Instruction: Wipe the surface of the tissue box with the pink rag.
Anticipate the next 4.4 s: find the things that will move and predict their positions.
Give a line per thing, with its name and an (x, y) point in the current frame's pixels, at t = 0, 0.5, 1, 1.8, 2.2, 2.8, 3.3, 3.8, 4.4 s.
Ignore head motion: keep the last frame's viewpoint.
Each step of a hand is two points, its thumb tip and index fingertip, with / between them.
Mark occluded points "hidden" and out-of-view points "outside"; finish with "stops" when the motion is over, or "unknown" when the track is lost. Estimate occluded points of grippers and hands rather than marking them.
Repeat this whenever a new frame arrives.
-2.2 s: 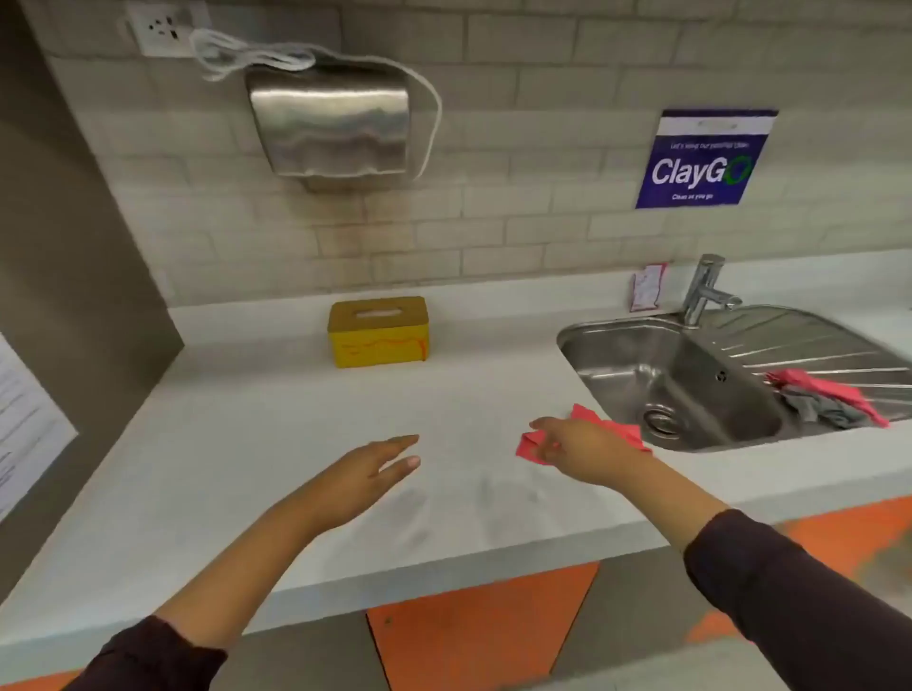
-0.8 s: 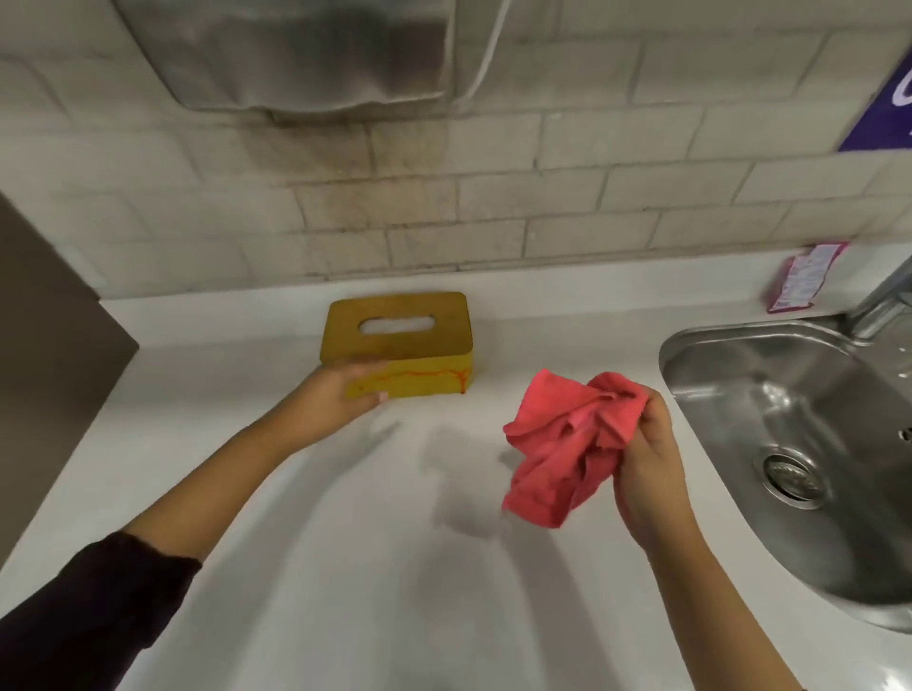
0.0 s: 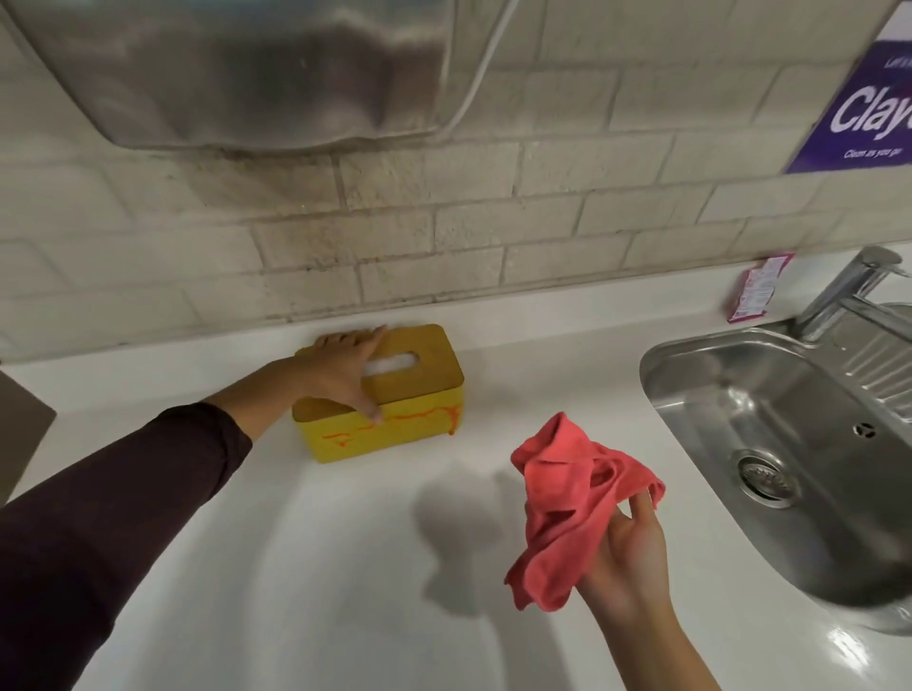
yellow tissue box: (382, 395) (403, 535) (427, 674) (427, 681) (423, 682) (431, 677) (433, 672) (434, 675) (434, 655)
pink rag: (574, 503) (651, 572) (583, 615) (555, 645) (529, 619) (541, 646) (546, 659) (535, 658) (510, 663)
left hand: (384, 424)/(386, 325) (392, 517)/(391, 436) (435, 641)/(427, 532) (440, 654)/(425, 534) (438, 654)/(419, 532) (443, 659)/(412, 534) (441, 641)/(410, 536) (452, 658)/(418, 534) (434, 617)/(416, 533)
right hand: (625, 466)/(585, 462) (733, 526)/(659, 489) (574, 592)/(549, 576) (566, 645)/(548, 584) (543, 634)/(515, 578) (552, 653)/(529, 623) (544, 677)/(529, 627) (545, 671)/(512, 650) (511, 669)/(482, 632)

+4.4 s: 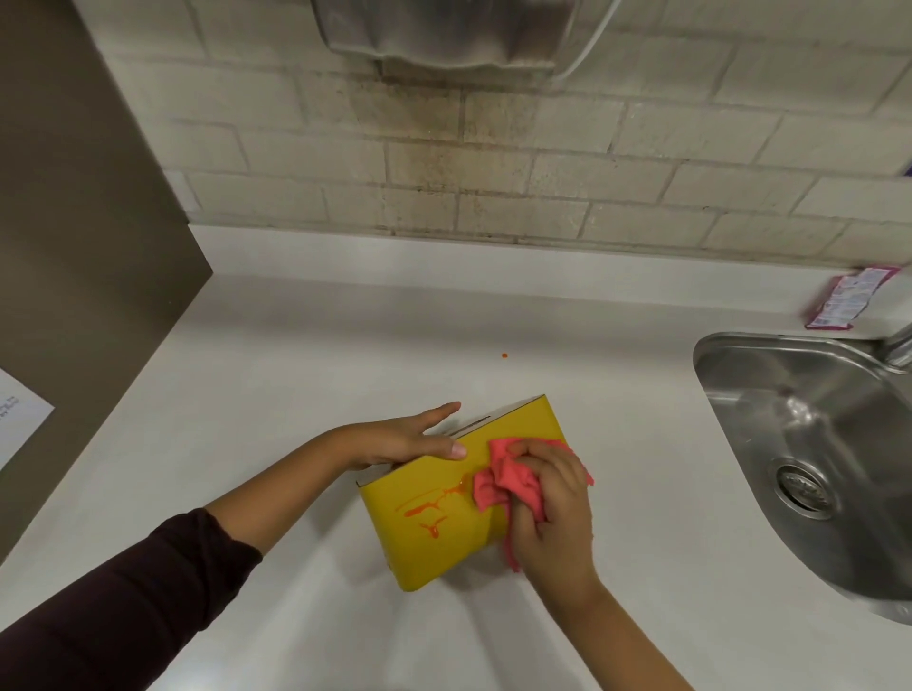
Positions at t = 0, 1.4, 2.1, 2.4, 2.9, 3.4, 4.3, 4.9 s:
yellow tissue box: (456, 492) (464, 491) (472, 480) (473, 481) (477, 477) (479, 469) (459, 475) (447, 460)
pink rag: (516, 484) (540, 522) (475, 501) (474, 523) (446, 537) (413, 536) (602, 556) (519, 576)
left hand: (465, 451)/(461, 404) (471, 450)/(454, 401) (468, 437)/(451, 396) (470, 444)/(451, 395) (470, 444)/(452, 395) (471, 433)/(449, 392) (435, 487)/(467, 421) (409, 444)/(418, 423)
right hand: (516, 486)/(499, 461) (546, 494)/(522, 469) (480, 490)/(465, 467) (489, 521)/(462, 494) (455, 546)/(433, 521) (415, 542)/(391, 534) (634, 499)/(591, 480) (518, 490)/(476, 492)

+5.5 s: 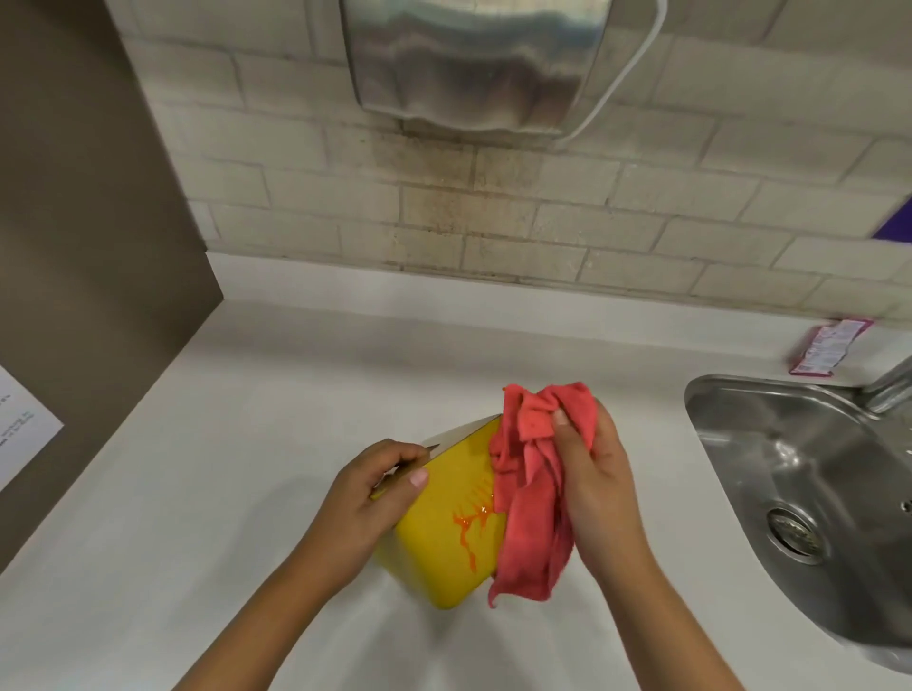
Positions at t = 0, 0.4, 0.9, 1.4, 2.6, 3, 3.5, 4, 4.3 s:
yellow tissue box: (449, 510) (439, 502) (442, 501) (439, 499) (440, 495) (448, 487) (458, 487) (441, 496) (402, 539)
pink rag: (537, 480) (504, 495) (495, 496) (492, 497) (486, 504) (454, 575) (440, 527) (555, 522) (529, 539)
left hand: (422, 470)/(437, 461) (409, 456)/(431, 454) (414, 460)/(433, 458) (413, 456)/(434, 456) (410, 453)/(430, 455) (412, 450)/(433, 457) (403, 444)/(427, 455) (380, 475)/(413, 459) (360, 529)/(387, 479)
right hand: (546, 407)/(538, 400) (503, 487)/(493, 425) (511, 494)/(472, 447) (505, 471)/(467, 461) (502, 503)/(455, 450) (475, 556)/(422, 527) (435, 535)/(400, 467) (565, 462)/(559, 441) (551, 474)/(509, 449)

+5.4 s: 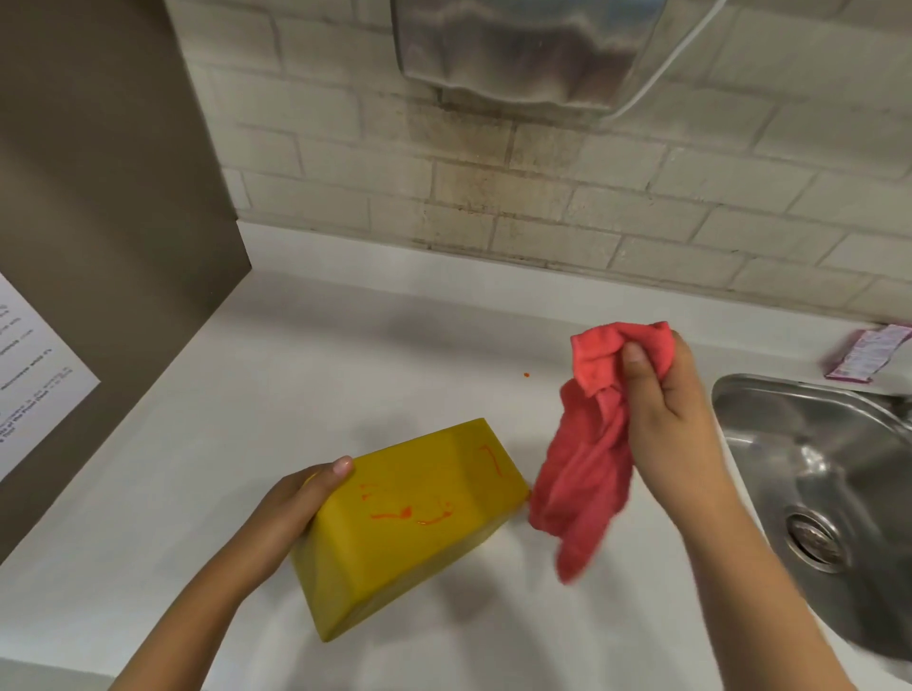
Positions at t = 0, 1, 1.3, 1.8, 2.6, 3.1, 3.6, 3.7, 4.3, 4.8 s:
pink rag: (597, 436) (477, 470) (499, 478) (487, 471) (469, 493) (462, 495) (454, 496) (480, 477) (474, 511) (561, 497)
left hand: (345, 468)/(373, 475) (351, 466)/(378, 462) (355, 463)/(382, 468) (366, 459)/(377, 492) (352, 446)/(373, 493) (366, 427)/(350, 496) (365, 416)/(339, 488) (367, 421)/(344, 483) (378, 401)/(353, 470) (372, 482)/(378, 484)
right hand: (621, 341)/(603, 338) (477, 450)/(460, 429) (501, 458)/(485, 471) (485, 444)/(469, 445) (477, 475)/(441, 472) (467, 480)/(431, 470) (458, 491)/(419, 489) (486, 453)/(453, 454) (481, 521)/(441, 527) (594, 484)/(553, 463)

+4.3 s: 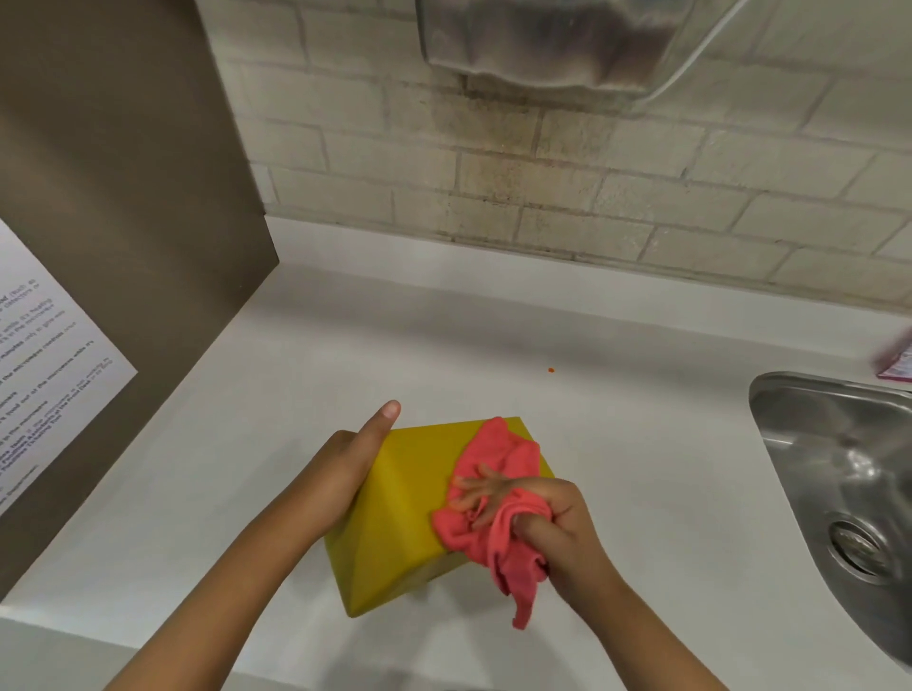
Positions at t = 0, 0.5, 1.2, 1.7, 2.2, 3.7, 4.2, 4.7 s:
yellow tissue box: (425, 506) (433, 521) (452, 486) (459, 480) (445, 499) (468, 490) (466, 474) (464, 460)
pink rag: (496, 510) (589, 498) (591, 521) (628, 446) (492, 465) (531, 461) (529, 460) (544, 491)
left hand: (400, 397)/(376, 465) (394, 477)/(400, 479) (455, 419)/(453, 447) (427, 480)/(444, 447) (419, 450)/(446, 434) (455, 450)/(462, 458) unknown
right hand: (503, 521)/(462, 526) (621, 485)/(579, 462) (610, 475)/(582, 482) (642, 437)/(613, 469) (498, 449)/(463, 402) (507, 470)/(482, 434) (497, 477)/(474, 435) (512, 546)/(508, 540)

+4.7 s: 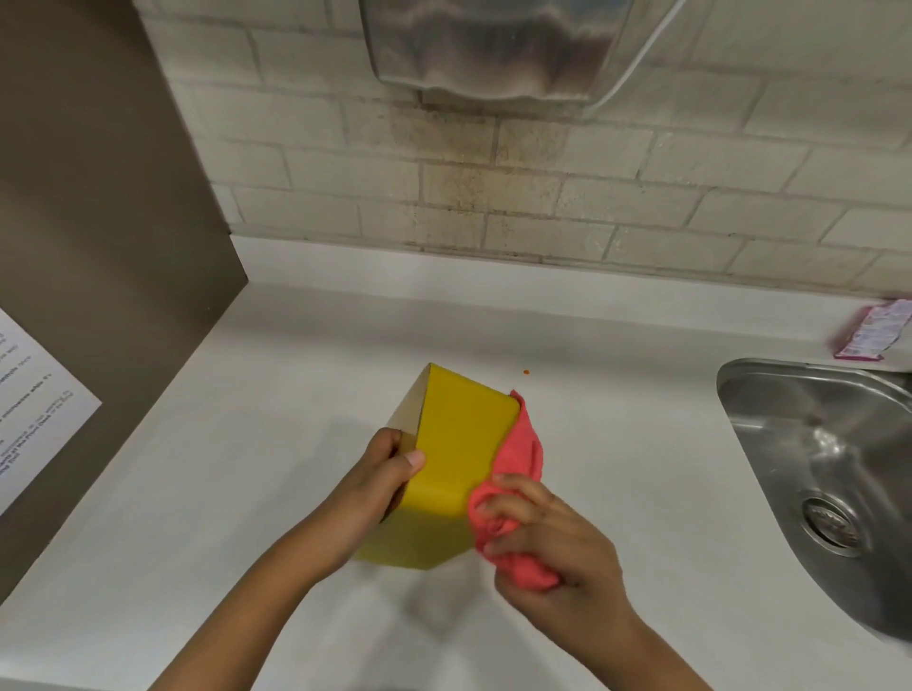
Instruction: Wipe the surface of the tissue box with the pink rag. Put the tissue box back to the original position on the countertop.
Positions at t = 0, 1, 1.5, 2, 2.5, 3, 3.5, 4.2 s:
yellow tissue box: (442, 467) (415, 519) (413, 478) (393, 477) (393, 477) (393, 477) (393, 477) (394, 455)
pink rag: (512, 492) (549, 531) (543, 549) (541, 549) (779, 623) (763, 614) (786, 629) (786, 629)
left hand: (412, 445)/(412, 461) (370, 541)/(379, 512) (411, 598)/(392, 510) (461, 504)/(469, 480) (681, 536)/(697, 522) (760, 571)/(787, 566) (546, 518)/(569, 514) (394, 554)/(317, 435)
right hand: (488, 549)/(483, 543) (557, 479)/(541, 468) (547, 499)/(532, 488) (571, 525)/(563, 520) (892, 617)/(845, 555) (783, 628)/(781, 568) (619, 555)/(614, 505) (443, 471)/(442, 404)

